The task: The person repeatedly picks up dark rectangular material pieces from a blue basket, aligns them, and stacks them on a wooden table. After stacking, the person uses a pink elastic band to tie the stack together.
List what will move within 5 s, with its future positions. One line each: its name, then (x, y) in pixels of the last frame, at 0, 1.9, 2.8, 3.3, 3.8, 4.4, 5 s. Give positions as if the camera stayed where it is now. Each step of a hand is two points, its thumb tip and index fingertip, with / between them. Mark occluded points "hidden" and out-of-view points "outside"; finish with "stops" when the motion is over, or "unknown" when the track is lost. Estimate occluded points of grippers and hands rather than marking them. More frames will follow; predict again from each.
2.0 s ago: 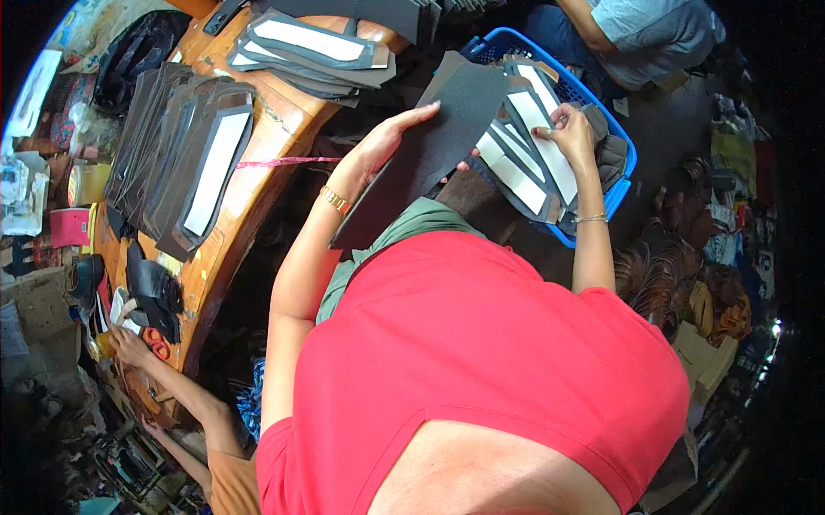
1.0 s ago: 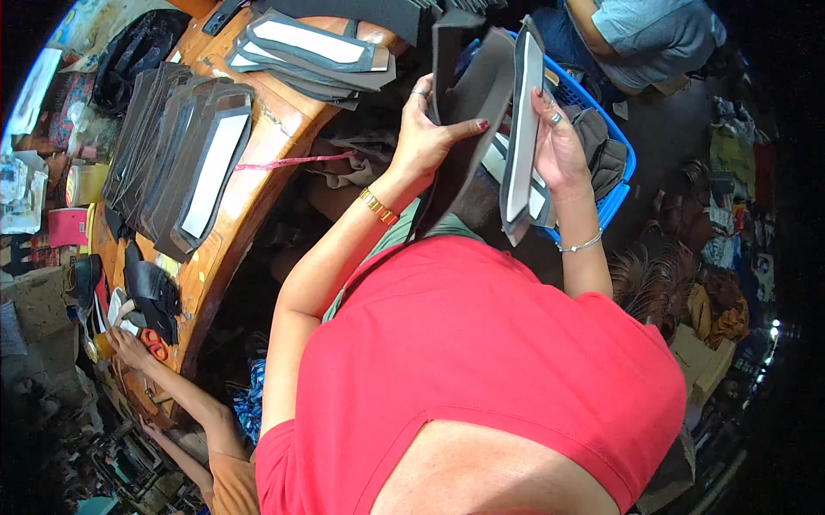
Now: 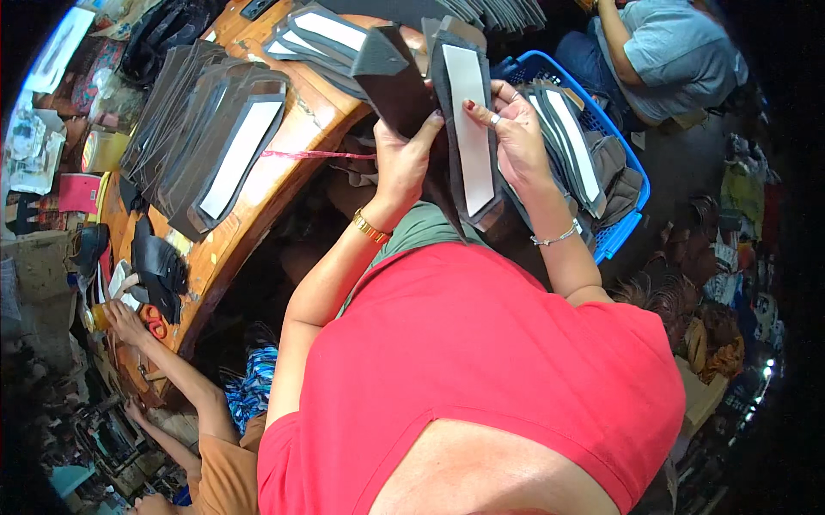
dark foam sheets, thin bunch: (402, 97) (415, 132) (426, 162) (413, 77) (392, 103) (367, 128) (366, 133)
dark panel with white strip: (469, 126) (566, 75) (427, 201) (468, 116) (436, 137) (369, 91) (372, 96)
left hand: (442, 112)/(431, 87) (390, 80)/(455, 97) (403, 79)/(459, 115) (299, 103)/(425, 93) (434, 116)/(435, 103) (327, 49)/(337, 33) (329, 54)/(342, 37)
right hand: (466, 107)/(472, 81) (573, 104)/(589, 91) (443, 180)/(441, 175) (488, 126)/(493, 123) (453, 144)/(444, 136) (454, 128)/(454, 126) (451, 136)/(449, 134)

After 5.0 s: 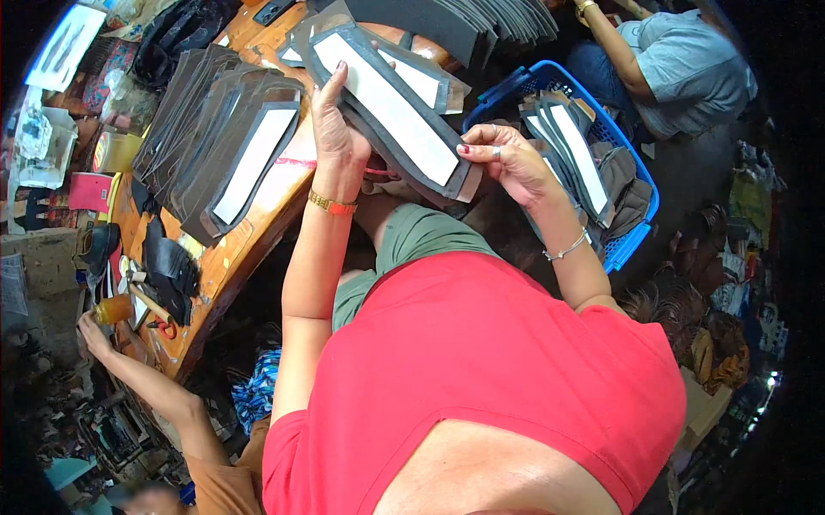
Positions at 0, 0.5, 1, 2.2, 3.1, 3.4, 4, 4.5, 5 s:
dark foam sheets, thin bunch: (380, 144) (377, 150) (379, 148) (356, 81) hidden hidden hidden hidden hidden
dark panel with white strip: (387, 108) (375, 113) (375, 110) (356, 54) (341, 59) stops
thick stack of dark foam sheets: (423, 22) (423, 22) (423, 22) (423, 22) (423, 22) outside (499, 5) (517, 58) (433, 104)
left hand: (343, 64)/(356, 47) (345, 68)/(357, 49) (347, 74)/(347, 58) (328, 44)/(290, 52) (326, 48)/(284, 53) (325, 54)/(283, 55) (339, 48)/(291, 38) (429, 95)/(419, 56) (436, 107)/(473, 88)
right hand: (464, 148)/(462, 147) (451, 159)/(452, 152) (450, 157)/(452, 149) (359, 67)/(360, 26) (413, 14)/outside (417, 1)/outside outside (529, 68)/(528, 35) (470, 161)/(465, 133)

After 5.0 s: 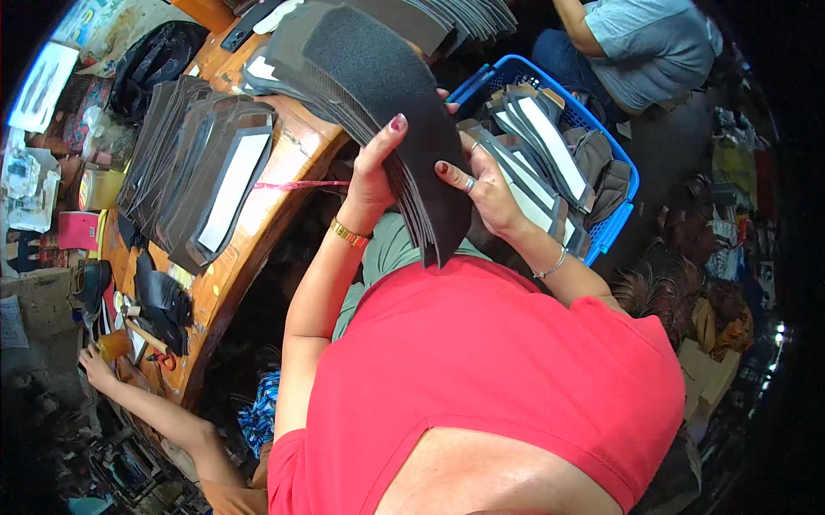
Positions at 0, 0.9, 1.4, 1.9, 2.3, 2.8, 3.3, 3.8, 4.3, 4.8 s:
thick stack of dark foam sheets: (387, 113) (351, 135) (309, 136) (233, 207) (256, 205) (263, 194) (289, 180) (287, 197) (304, 200) (230, 244)
dark panel with white strip: (552, 144) (548, 138) (407, 134) (349, 42) (307, 71) stops
dark panel with white strip: hidden hidden (542, 149) hidden hidden hidden (542, 150) (410, 103) (390, 111) (327, 53)
left hand: (396, 115)/(434, 92) (375, 123)/(350, 101) (375, 139)/(330, 112) (258, 198)/(269, 154) (249, 196)/(277, 159) (220, 210)/(267, 161) (260, 164)/(317, 141) (266, 159)/(332, 133) (298, 167)/(324, 158) (194, 224)/(249, 191)
right hand: (438, 164)/(432, 137) (549, 132)/(565, 129) (418, 117)/(420, 116) (327, 13)/outside (290, 63)/(273, 40) (482, 84)/(489, 69) (556, 128)/(572, 124) (455, 116)/(454, 90) (372, 216)/(366, 209) (278, 23)/outside

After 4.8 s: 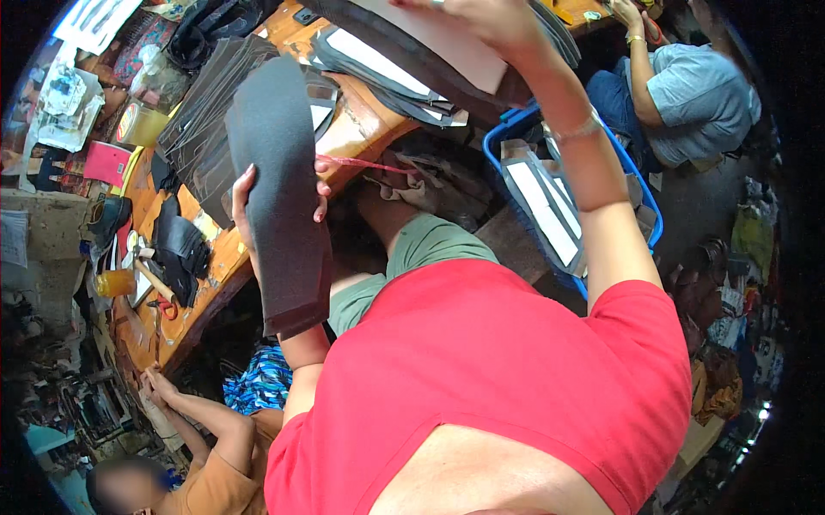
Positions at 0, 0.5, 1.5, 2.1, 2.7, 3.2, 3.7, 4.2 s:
thick stack of dark foam sheets: (284, 193) (307, 181) (412, 163) (396, 119) (337, 155) (294, 176) (371, 117) (366, 115)
dark panel with white strip: (445, 39) (392, 56) (369, 39) (369, 39) (369, 39) hidden hidden hidden
dark panel with white strip: hidden hidden (581, 114) (475, 136) (464, 100) (409, 46) (407, 52) (389, 56)
left hand: (244, 169)/(308, 152) (270, 155)/(330, 137) (399, 120)/(452, 130) (437, 135)/(411, 105) (393, 175)/(380, 144) (303, 178)/(316, 150) (353, 86)/(383, 86) (352, 82)/(387, 88)
right hand: (388, 1)/outside (394, 49)/(393, 19) (592, 135)/(591, 112) (489, 121)/(474, 110) (469, 87)/(464, 52) (388, 33)/(379, 7) (392, 46)/(401, 24) (371, 53)/(382, 37)

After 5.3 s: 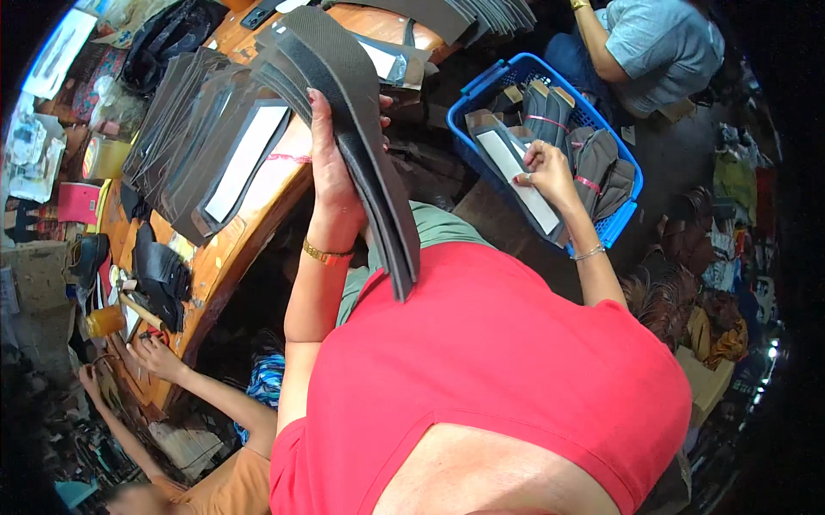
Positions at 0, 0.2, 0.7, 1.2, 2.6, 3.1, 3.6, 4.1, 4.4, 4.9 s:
thick stack of dark foam sheets: (355, 135) (357, 133) (393, 144) (302, 212) (348, 132) (316, 111) (314, 163) (319, 158) (324, 143) (321, 143)
dark panel with white strip: (518, 180) (526, 145) (485, 73) (334, 48) hidden (394, 44) stops
dark panel with white strip: hidden (494, 145) (494, 145) (494, 145) (526, 160) (386, 104) (379, 103) (408, 42) (410, 25) (400, 36)
single dark foam sheet: hidden hidden hidden hidden hidden (320, 70) (299, 65) (325, 26) (324, 15) (328, 41)
left hand: (307, 93)/(374, 90) (316, 93)/(376, 91) (381, 121)/(392, 92) (250, 122)/(318, 97) (351, 105)/(353, 95) (330, 92)/(318, 81) (285, 127)/(313, 92) (290, 119)/(330, 96) (300, 106)/(336, 90) (292, 104)/(334, 87)
right hand: (516, 179)/(529, 162) (526, 145)/(535, 131) (450, 193)/(419, 183) (411, 48)/(397, 30) (522, 165)/(536, 153) (401, 108)/(391, 97) (391, 107)/(386, 95) (421, 37)/outside (418, 15)/(413, 5) (410, 25)/(403, 19)

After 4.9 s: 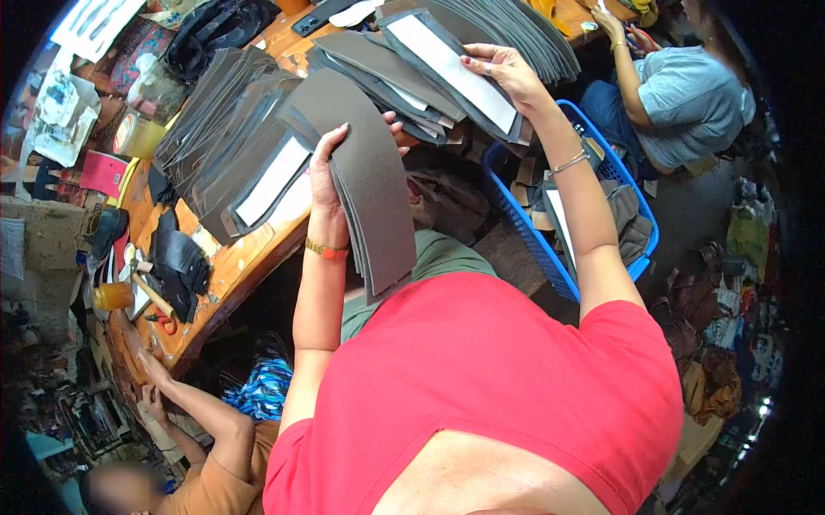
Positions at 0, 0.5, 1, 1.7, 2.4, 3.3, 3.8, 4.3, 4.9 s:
thick stack of dark foam sheets: (363, 167) (352, 167) (344, 165) (330, 170) (347, 171) (365, 150) (362, 153) (361, 157) (352, 162)
dark panel with white strip: (452, 72) (450, 97) (467, 135) (429, 142) (459, 120) (437, 64) (429, 65) (410, 27) (424, 27)
left hand: (340, 124)/(383, 114) (323, 130)/(367, 109) (323, 181)/(363, 97) (315, 182)/(341, 110) (332, 177)/(364, 99) (356, 131)/(387, 92) (350, 130)/(383, 94) (345, 133)/(378, 97) (339, 130)/(377, 95)
right hand: (463, 62)/(456, 54) (480, 86)/(465, 73) (490, 123)/(477, 112) (508, 191)/(486, 120) (496, 141)/(483, 112) (445, 64)/(442, 62) (439, 61)/(441, 62) (422, 19)/(414, 8) (431, 15)/(428, 10)

